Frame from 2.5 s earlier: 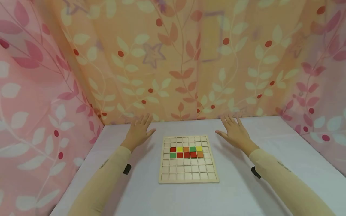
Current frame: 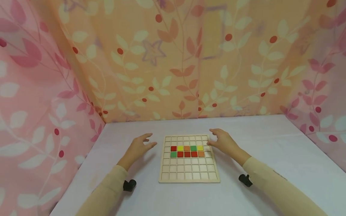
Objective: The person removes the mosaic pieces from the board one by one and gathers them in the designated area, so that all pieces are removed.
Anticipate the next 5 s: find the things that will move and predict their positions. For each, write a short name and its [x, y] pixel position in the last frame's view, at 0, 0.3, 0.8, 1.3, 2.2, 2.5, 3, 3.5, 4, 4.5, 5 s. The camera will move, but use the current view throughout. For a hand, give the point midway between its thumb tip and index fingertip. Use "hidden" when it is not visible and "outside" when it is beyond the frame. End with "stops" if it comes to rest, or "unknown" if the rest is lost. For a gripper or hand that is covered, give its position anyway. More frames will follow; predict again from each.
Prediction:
yellow square mosaic tile: [200, 148] [200, 148] [200, 148] [200, 148] [200, 148] [200, 148] [200, 148] [199, 148] [200, 148] [200, 148] [207, 147]
left hand: [153, 140] [153, 141] [157, 142] [160, 146] [162, 153] stops
right hand: [209, 137] [207, 140] [206, 144] [203, 147] [202, 149] [201, 149] [201, 149] [201, 149] [201, 147] [201, 146] [208, 145]

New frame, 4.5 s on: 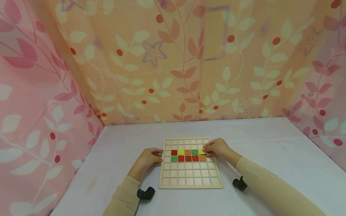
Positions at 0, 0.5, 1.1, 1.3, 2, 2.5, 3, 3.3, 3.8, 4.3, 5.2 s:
yellow square mosaic tile: [201, 152] [209, 150] [218, 149] [220, 149] [224, 150] [223, 151] [223, 151] [223, 150] hidden hidden hidden
right hand: [202, 150] [210, 149] [219, 147] [221, 147] [225, 149] [225, 149] [225, 150] [225, 150] [218, 148] [206, 149] [197, 151]

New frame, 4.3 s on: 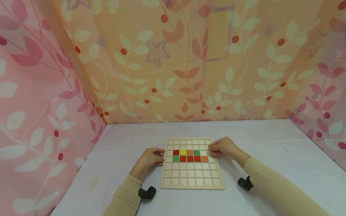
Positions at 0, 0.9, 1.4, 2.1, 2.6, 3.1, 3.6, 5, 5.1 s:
green square mosaic tile: [197, 152] [197, 152] [197, 152] [196, 153] [196, 152] [196, 152] [199, 151] [220, 148] [221, 148]
right hand: [208, 149] [199, 151] [197, 151] [197, 152] [198, 151] [197, 151] [200, 148] [221, 146] [223, 146]

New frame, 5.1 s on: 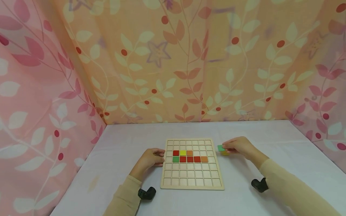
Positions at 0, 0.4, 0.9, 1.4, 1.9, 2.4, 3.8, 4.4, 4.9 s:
green square mosaic tile: [221, 148] [227, 148] [232, 149] [234, 150] stops
right hand: [223, 147] [228, 148] [233, 148] [235, 149] [237, 149] [236, 151] [237, 148] [219, 144] [205, 147]

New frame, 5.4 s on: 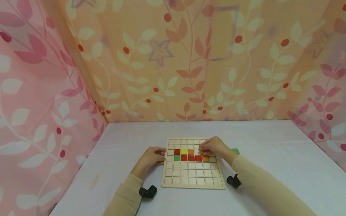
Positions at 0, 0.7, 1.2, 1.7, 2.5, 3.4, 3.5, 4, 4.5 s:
orange square mosaic tile: [191, 152] [191, 152] [191, 152] [191, 152] [191, 152] [190, 151] [190, 151] [195, 149] [202, 148]
right hand: [199, 148] [193, 150] [193, 151] [192, 151] [193, 150] [191, 150] [191, 150] [196, 148] [203, 147]

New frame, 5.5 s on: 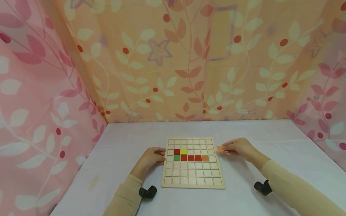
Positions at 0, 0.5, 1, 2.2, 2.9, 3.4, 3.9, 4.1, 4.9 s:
orange square mosaic tile: [221, 149] [231, 148] [238, 147] [246, 150] [245, 150] hidden hidden hidden [245, 150]
right hand: [222, 148] [233, 148] [239, 147] [248, 149] [248, 149] unknown

